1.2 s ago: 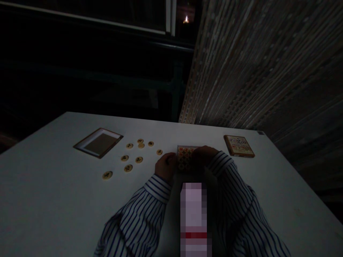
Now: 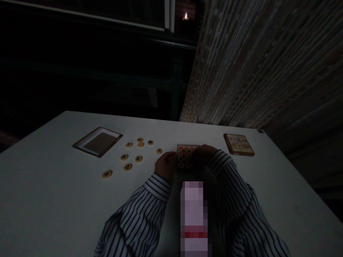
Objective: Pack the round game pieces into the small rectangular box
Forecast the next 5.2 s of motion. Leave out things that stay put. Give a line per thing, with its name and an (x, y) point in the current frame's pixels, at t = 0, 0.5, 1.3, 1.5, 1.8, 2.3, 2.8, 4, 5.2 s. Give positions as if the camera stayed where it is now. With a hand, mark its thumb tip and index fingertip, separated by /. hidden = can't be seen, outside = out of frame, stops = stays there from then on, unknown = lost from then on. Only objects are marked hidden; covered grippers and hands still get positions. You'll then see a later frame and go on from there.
left hand: (176, 156)/(175, 154) (176, 157)/(175, 154) (176, 156)/(176, 154) (176, 157)/(176, 154) (176, 157)/(175, 154) (175, 157)/(175, 154) (176, 157)/(176, 155) (160, 155)/(160, 149) (162, 151)/(159, 143)
right hand: (195, 161)/(194, 159) (194, 161)/(193, 159) (189, 162)/(190, 159) (192, 160)/(191, 157) (196, 156)/(193, 153) (198, 154)/(195, 153) (199, 150)/(196, 150) (183, 148)/(182, 148) (181, 150)/(180, 148)

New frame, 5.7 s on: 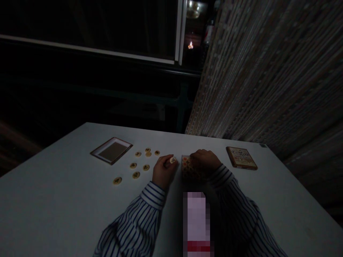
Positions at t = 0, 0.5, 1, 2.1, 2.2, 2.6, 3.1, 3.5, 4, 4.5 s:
round wooden game piece: (172, 160) (182, 161) (187, 160) hidden hidden (202, 161) (205, 163) (204, 164) (204, 163) hidden
left hand: (177, 162)/(174, 156) (188, 162)/(183, 158) (188, 164)/(187, 162) (189, 165)/(188, 163) (189, 166)/(188, 163) (182, 162)/(182, 161) (182, 166)/(181, 163) stops
right hand: (193, 160)/(190, 157) (199, 160)/(197, 157) (195, 166)/(192, 161) (192, 172)/(189, 163) (193, 172)/(190, 163) (203, 168)/(199, 160) (206, 171)/(204, 167) (205, 172)/(204, 169) (205, 170)/(203, 168) (206, 169)/(205, 169)

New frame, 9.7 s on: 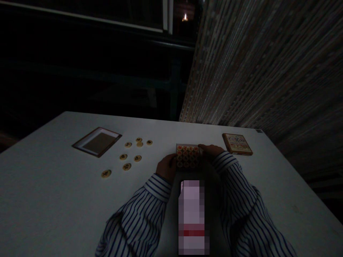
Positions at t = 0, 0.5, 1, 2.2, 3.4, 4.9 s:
left hand: (175, 160)/(178, 155) (175, 160)/(177, 155) (175, 159)/(177, 155) (157, 158)/(159, 153) (105, 180)/(103, 170) (111, 177)/(110, 167)
right hand: (203, 154)/(199, 146) (203, 155)/(199, 146) (203, 152)/(198, 146) (195, 142)/(192, 139) (124, 173)/(125, 166) (131, 166)/(130, 159)

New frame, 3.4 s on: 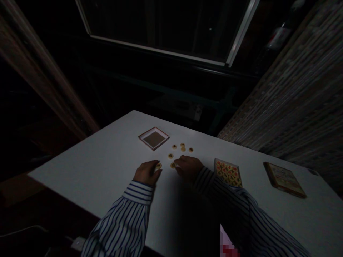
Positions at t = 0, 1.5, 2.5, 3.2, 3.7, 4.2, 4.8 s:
round wooden game piece: (159, 166) (169, 165) (195, 168) (212, 168) (222, 167) (221, 169) hidden
left hand: (160, 169)/(157, 161) (173, 168)/(170, 160) (204, 173)/(198, 167) (221, 171)/(214, 166) (228, 168)/(222, 165) (222, 168)/(220, 167) (223, 168)/(222, 166)
right hand: (178, 168)/(176, 163) (187, 165)/(183, 158) (223, 164)/(218, 156) (237, 165)/(233, 157) (244, 165)/(239, 157) (234, 169)/(229, 162) (229, 171)/(224, 168)

